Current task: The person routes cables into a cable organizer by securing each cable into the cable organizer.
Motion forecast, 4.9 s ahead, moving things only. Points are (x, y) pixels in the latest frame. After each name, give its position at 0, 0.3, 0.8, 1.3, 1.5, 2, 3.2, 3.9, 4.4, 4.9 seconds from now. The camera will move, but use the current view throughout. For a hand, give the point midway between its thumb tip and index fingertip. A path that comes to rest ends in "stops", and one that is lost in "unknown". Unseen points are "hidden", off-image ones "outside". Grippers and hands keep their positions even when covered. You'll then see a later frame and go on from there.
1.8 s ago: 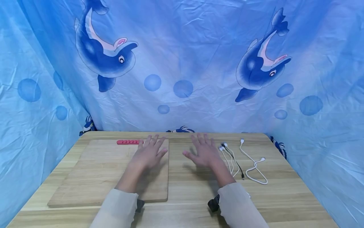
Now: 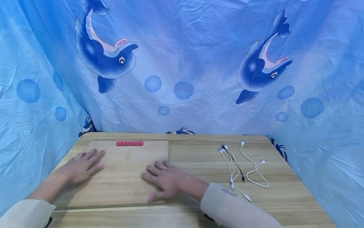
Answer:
wooden board with red cable organizer: (117, 173) (117, 173) (116, 172) (116, 172) (116, 172) (117, 173) (134, 173) (143, 174) (150, 176) (158, 178)
left hand: (98, 159) (100, 162) (100, 162) (100, 163) (100, 163) (100, 163) (117, 164) (126, 165) (133, 167) (139, 169)

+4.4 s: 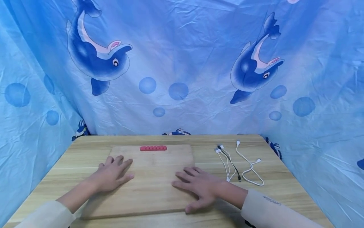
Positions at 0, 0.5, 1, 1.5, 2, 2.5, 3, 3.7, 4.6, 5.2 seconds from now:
wooden board with red cable organizer: (146, 179) (155, 181) (160, 182) (165, 184) stops
left hand: (129, 170) (135, 172) (140, 174) (144, 177) stops

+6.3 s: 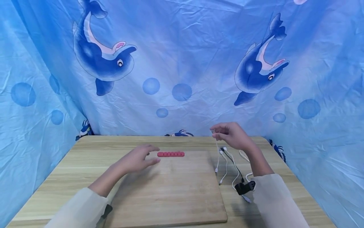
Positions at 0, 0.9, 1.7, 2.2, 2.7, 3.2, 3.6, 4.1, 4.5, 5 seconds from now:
short white USB cable: (218, 152) (192, 149) (186, 153) (184, 162) (182, 167) stops
left hand: (156, 156) (181, 148) (184, 153) (181, 158) (179, 164) (178, 167) stops
right hand: (209, 133) (185, 129) (182, 131) (180, 138) (180, 146) (179, 149) stops

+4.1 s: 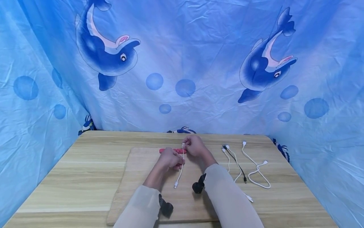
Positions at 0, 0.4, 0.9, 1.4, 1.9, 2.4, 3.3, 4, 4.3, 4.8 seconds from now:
right hand: (180, 146) (180, 146) (179, 146) (179, 147) (183, 145) (200, 141) (222, 149) (219, 151) (220, 152) (221, 148)

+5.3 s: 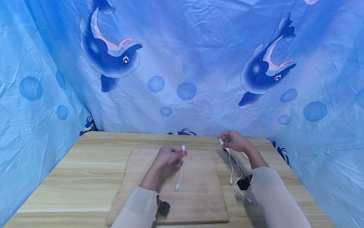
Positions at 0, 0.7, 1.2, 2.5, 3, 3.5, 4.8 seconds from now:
short white USB cable: (231, 162) (224, 151) (213, 144) (188, 160) (183, 166) (181, 166) (180, 166)
left hand: (179, 159) (187, 160) (190, 153) (186, 164) (181, 173) (178, 173) (177, 170)
right hand: (218, 143) (212, 135) (201, 130) (183, 136) (179, 146) stops

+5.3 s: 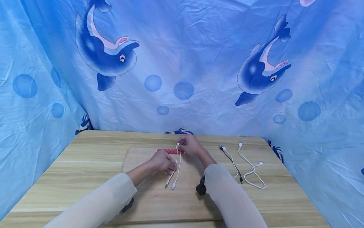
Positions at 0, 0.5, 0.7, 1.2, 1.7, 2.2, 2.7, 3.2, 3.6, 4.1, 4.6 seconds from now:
right hand: (174, 147) (174, 146) (174, 146) (173, 146) (174, 145) (183, 141) (199, 141) (214, 143) (220, 146) stops

